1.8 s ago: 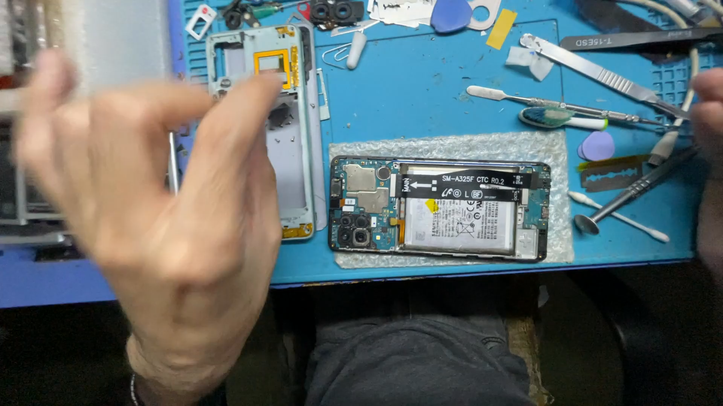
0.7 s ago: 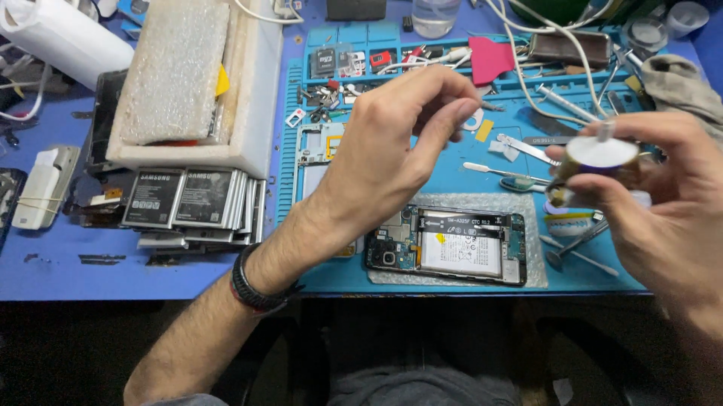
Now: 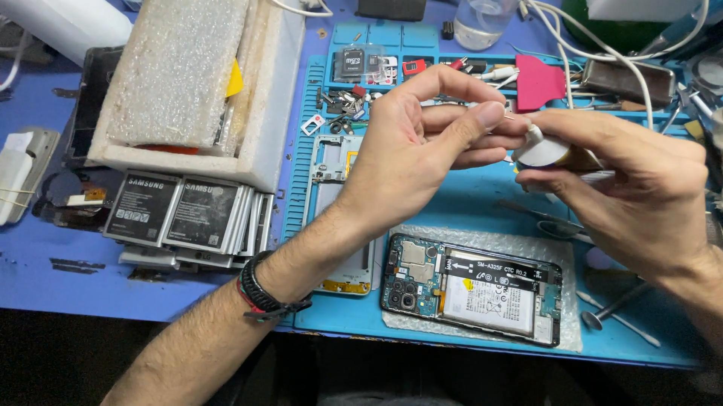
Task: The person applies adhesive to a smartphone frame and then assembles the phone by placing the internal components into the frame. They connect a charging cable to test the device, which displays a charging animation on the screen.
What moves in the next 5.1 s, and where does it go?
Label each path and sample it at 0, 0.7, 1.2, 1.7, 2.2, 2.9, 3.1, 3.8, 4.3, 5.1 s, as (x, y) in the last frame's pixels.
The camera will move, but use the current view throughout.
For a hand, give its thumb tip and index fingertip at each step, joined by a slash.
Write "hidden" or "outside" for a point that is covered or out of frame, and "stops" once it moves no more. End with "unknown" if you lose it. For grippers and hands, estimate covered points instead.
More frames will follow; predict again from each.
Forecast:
gold and white glue tube: (554, 155) (552, 165) (551, 173) (578, 194) (564, 168) (575, 166) (559, 176) (562, 168) (558, 176) (552, 172)
small white glue cap: (476, 106) (488, 122) hidden hidden hidden (512, 145) (508, 167) stops
left hand: (498, 109)/(499, 106) (512, 132)/(513, 124) (513, 166)/(516, 158) (502, 174)/(573, 189) (511, 163)/(534, 138) (535, 187)/(513, 120) (497, 167)/(507, 170) (520, 161)/(485, 151) (517, 158)/(496, 153) (505, 170)/(497, 178)
right hand: (518, 177)/(533, 120) (525, 177)/(526, 130) (512, 208)/(566, 109) (587, 175)/(558, 118) (528, 197)/(559, 95) (528, 194)/(527, 143) (517, 206)/(517, 158) (522, 196)/(521, 143) (526, 213)/(533, 125) (532, 202)/(543, 138)

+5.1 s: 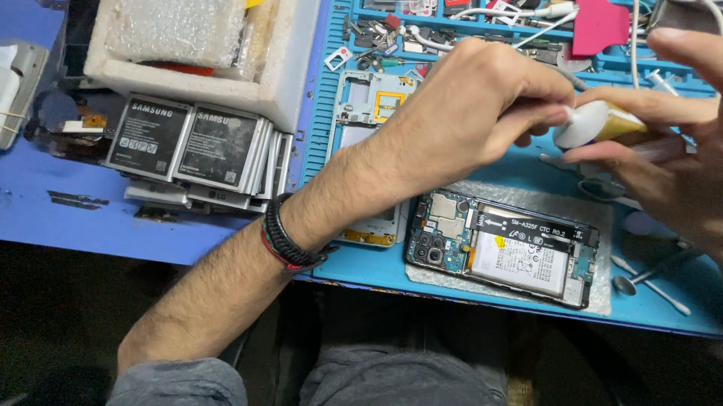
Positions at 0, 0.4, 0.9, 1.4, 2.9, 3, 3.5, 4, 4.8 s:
gold and white glue tube: (608, 126) (625, 151) hidden hidden hidden hidden hidden hidden hidden
left hand: (572, 112)/(558, 123) (579, 103)/(624, 90) (580, 107)/(599, 141) (640, 70)/(644, 99) (613, 281)/(587, 238) (610, 281)/(584, 239) (601, 296)/(579, 241) (599, 300)/(578, 241) (598, 291)/(576, 237)
right hand: (577, 159)/(605, 85) (627, 129)/(615, 48) unknown

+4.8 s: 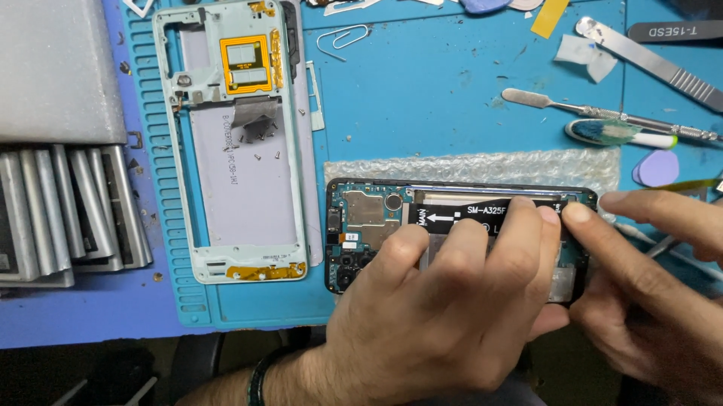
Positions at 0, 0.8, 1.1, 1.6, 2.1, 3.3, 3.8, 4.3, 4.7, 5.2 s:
opened phone body with battery and circuit boards: (461, 240) (461, 240) (461, 240) (461, 240) (461, 240) (463, 237) (504, 236) (513, 222) (510, 230) (501, 233)
left hand: (574, 304)/(542, 220) (607, 329)/(573, 221) (576, 307)/(574, 212) (560, 303)/(560, 208) (626, 366)/(581, 249) (538, 308)/(528, 192) (582, 305)/(503, 212) (594, 297)/(478, 222) (592, 312)/(494, 215) (594, 294)/(464, 233)
right hand: (627, 252)/(577, 213) (707, 286)/(652, 226) (678, 260)/(573, 237) (684, 262)/(582, 234) (721, 237)/(694, 189) (657, 263)/(671, 235) (630, 285)/(645, 239) (644, 271)/(644, 219) (603, 264)/(600, 191) (612, 256)/(584, 201)

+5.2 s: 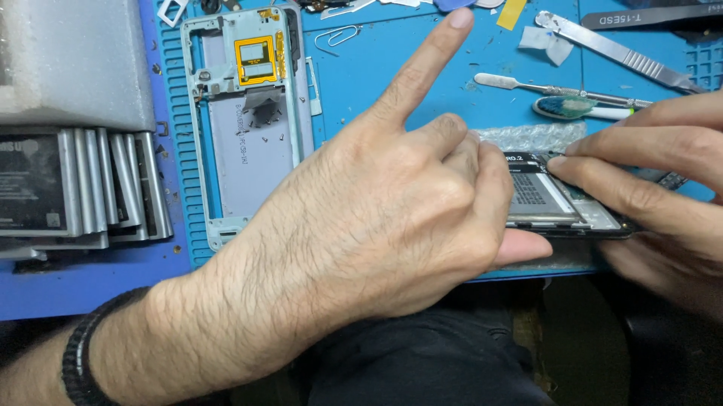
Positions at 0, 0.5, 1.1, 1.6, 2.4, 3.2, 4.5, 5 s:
opened phone body with battery and circuit boards: (480, 194) (464, 197) (447, 202) (439, 197) stops
light blue phone frame: (243, 127) (243, 127) (243, 127) (243, 127) (243, 127) (243, 127) (243, 127) (216, 107)
left hand: (562, 236)/(442, 186) (556, 253)/(451, 163) (521, 272)/(498, 156) (590, 290)/(539, 179) (529, 248)/(534, 193) (548, 299)/(514, 202) (233, 243)/(190, 208) (213, 231)/(197, 215)
right hand: (584, 210)/(553, 159) (609, 227)/(649, 107) (608, 260)/(613, 178) (609, 196)/(551, 172) (611, 211)/(564, 157) unknown

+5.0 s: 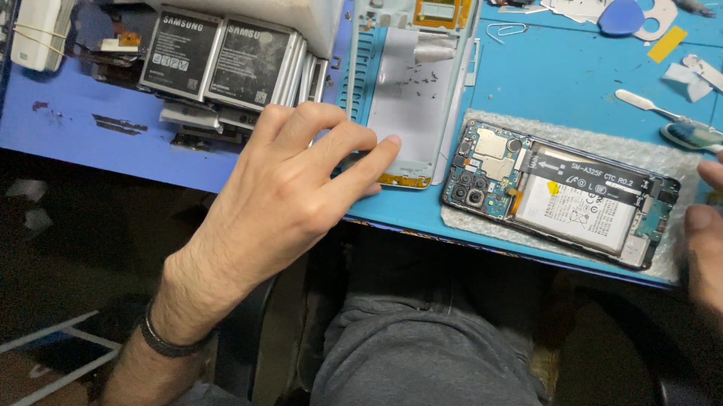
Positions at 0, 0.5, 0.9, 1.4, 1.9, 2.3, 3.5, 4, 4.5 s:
opened phone body with battery and circuit boards: (561, 195) (561, 195) (561, 195) (561, 195) (561, 195) (554, 191) hidden hidden (431, 79)
light blue phone frame: (407, 70) (467, 61) (606, 36) (606, 79) (293, 83) (191, 53) (134, 30) (128, 42) (387, 155)
left hand: (376, 164)/(386, 142) (454, 202)/(451, 127) (572, 223)/(586, 148) (553, 297)/(569, 106) (328, 150)/(381, 69) (164, 102)/(251, 3) outside (27, 158)/(146, 29) (488, 293)/(464, 110)
right hand: (696, 209)/(705, 168) (722, 227)/outside (631, 193)/(628, 136) (629, 207)/(634, 155) (574, 261)/(619, 153) (534, 232)/(550, 133) unknown

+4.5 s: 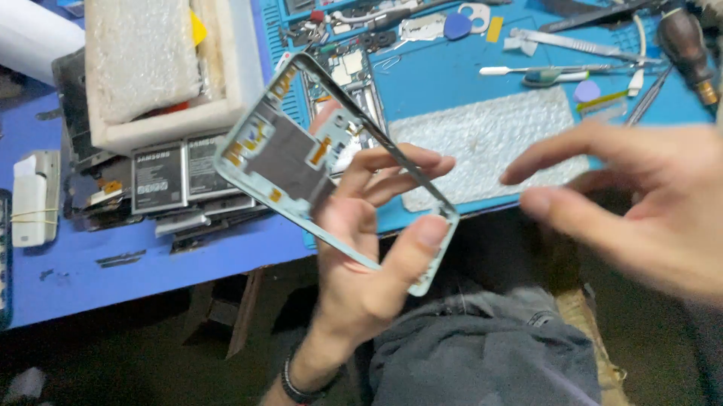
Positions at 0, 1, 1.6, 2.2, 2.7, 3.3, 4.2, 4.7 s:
light blue phone frame: (337, 171) (488, 139) (491, 140) (489, 163) (492, 164) stops
metal precision screwdriver: (648, 99) (648, 99) (648, 99) (654, 105) hidden hidden (677, 78) (677, 78)
left hand: (436, 219)/(368, 116) (493, 211)/(501, 207) (526, 173)/(525, 166) (523, 168)/(526, 175) (518, 170)/(518, 180) (386, 124)/(279, 78) (382, 117)/(302, 60) (385, 124)/(324, 68)

